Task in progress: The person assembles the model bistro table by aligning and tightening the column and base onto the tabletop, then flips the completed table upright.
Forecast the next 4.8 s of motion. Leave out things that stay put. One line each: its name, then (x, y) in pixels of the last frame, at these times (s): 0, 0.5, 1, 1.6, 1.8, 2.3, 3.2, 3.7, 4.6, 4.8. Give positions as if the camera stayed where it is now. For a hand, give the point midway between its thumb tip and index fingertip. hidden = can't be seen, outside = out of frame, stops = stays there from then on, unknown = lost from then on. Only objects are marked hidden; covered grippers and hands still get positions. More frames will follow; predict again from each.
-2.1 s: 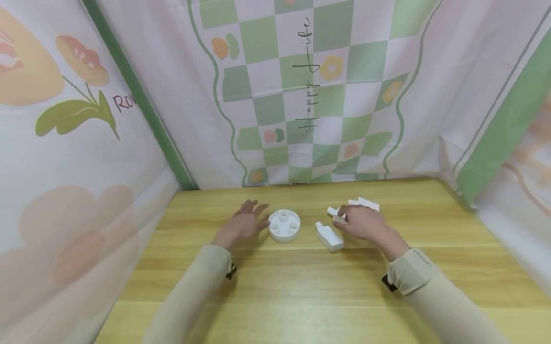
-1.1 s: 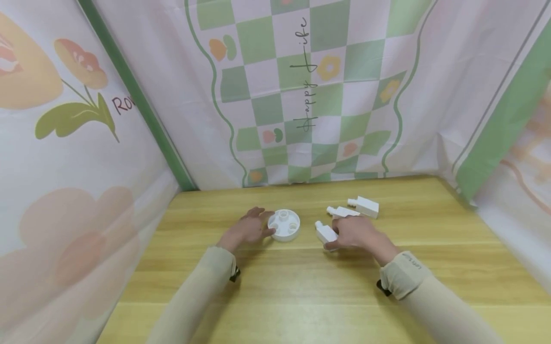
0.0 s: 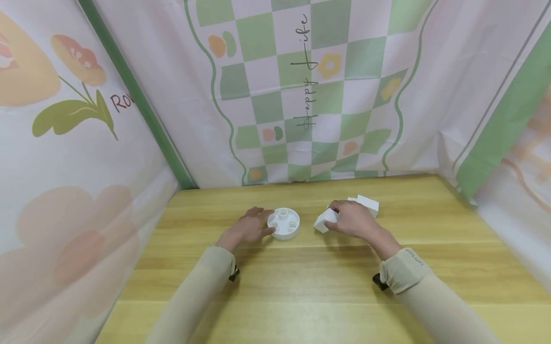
white rectangular table leg: (325, 221) (321, 215) (312, 212) (302, 213) (299, 214) (294, 214) (291, 218) (288, 217) (293, 215) (293, 215)
right hand: (339, 217) (333, 212) (322, 210) (312, 210) (309, 212) (303, 210) (303, 219) (301, 216) (306, 212) (307, 212)

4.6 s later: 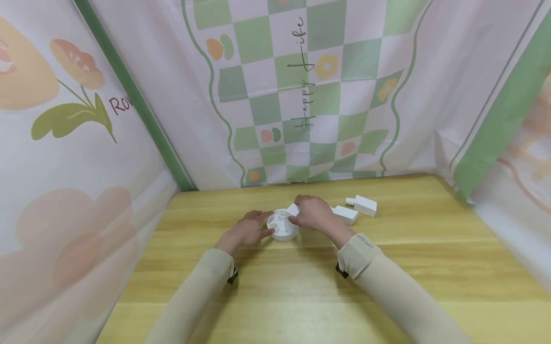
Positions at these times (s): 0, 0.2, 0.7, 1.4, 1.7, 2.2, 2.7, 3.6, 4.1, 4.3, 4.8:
white rectangular table leg: (292, 215) (292, 215) (293, 219) (293, 220) (293, 221) (292, 222) (290, 222) (286, 222) (284, 220) (281, 219) (278, 215)
right hand: (304, 212) (305, 213) (305, 218) (305, 219) (306, 219) (316, 215) (322, 213) stops

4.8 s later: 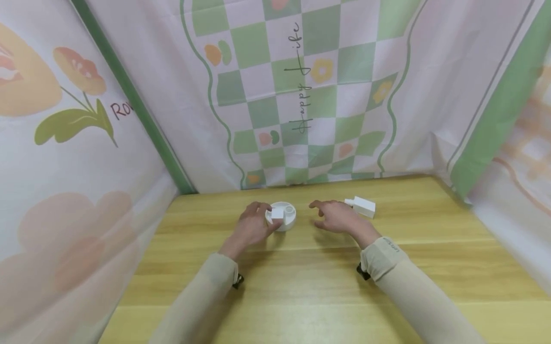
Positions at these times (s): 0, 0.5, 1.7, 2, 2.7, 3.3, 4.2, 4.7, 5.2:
white rectangular table leg: hidden hidden (338, 213) (338, 215) (332, 208) (326, 202) (310, 203) (302, 204) (297, 207)
right hand: (324, 215) (330, 214) (350, 213) (360, 219) (348, 208) (339, 203) (322, 202) (313, 203) (308, 206)

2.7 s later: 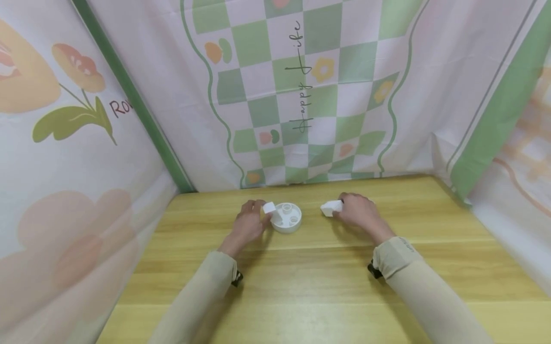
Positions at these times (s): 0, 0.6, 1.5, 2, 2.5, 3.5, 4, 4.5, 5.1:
white rectangular table leg: (332, 207) (326, 201) (310, 203) (302, 204) (297, 207) (295, 212) (292, 213) (289, 214) (289, 210)
right hand: (348, 208) (339, 203) (322, 202) (313, 203) (308, 206) (303, 208) (304, 212) (299, 210) (298, 204)

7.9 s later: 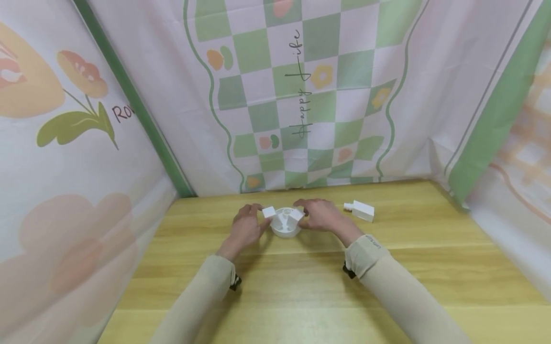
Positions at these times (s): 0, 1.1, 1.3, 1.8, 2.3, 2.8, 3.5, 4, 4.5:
white rectangular table leg: (271, 215) (270, 211) (270, 210) (269, 209) (269, 207) (268, 206) (268, 204) (273, 202) (278, 201)
white rectangular table leg: (294, 219) (292, 220) (290, 221) (288, 220) (284, 223) (285, 223) (284, 219) (280, 218) (278, 217)
left hand: (279, 212) (279, 211) (277, 209) (276, 208) (275, 208) (285, 219) (295, 222) (291, 220) (286, 219)
right hand: (309, 215) (326, 211) (329, 211) (336, 209) (339, 209) (345, 208) (360, 205) (366, 205) (371, 206)

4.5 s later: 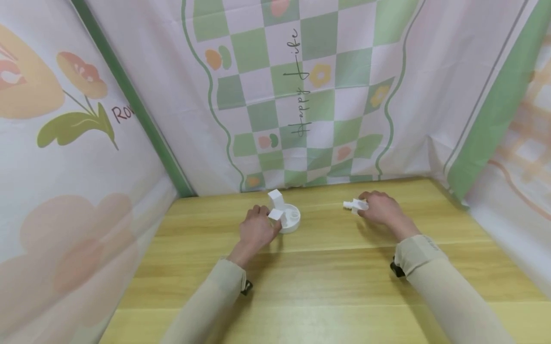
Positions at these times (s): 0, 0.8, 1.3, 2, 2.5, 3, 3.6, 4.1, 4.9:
white rectangular table leg: (358, 205) (360, 206) (358, 207) (357, 201) (355, 202) (345, 200) (334, 201) (323, 200) (309, 204)
right hand: (370, 204) (377, 210) (381, 214) (373, 201) (369, 197) (357, 196) (345, 196) (333, 196) (318, 199)

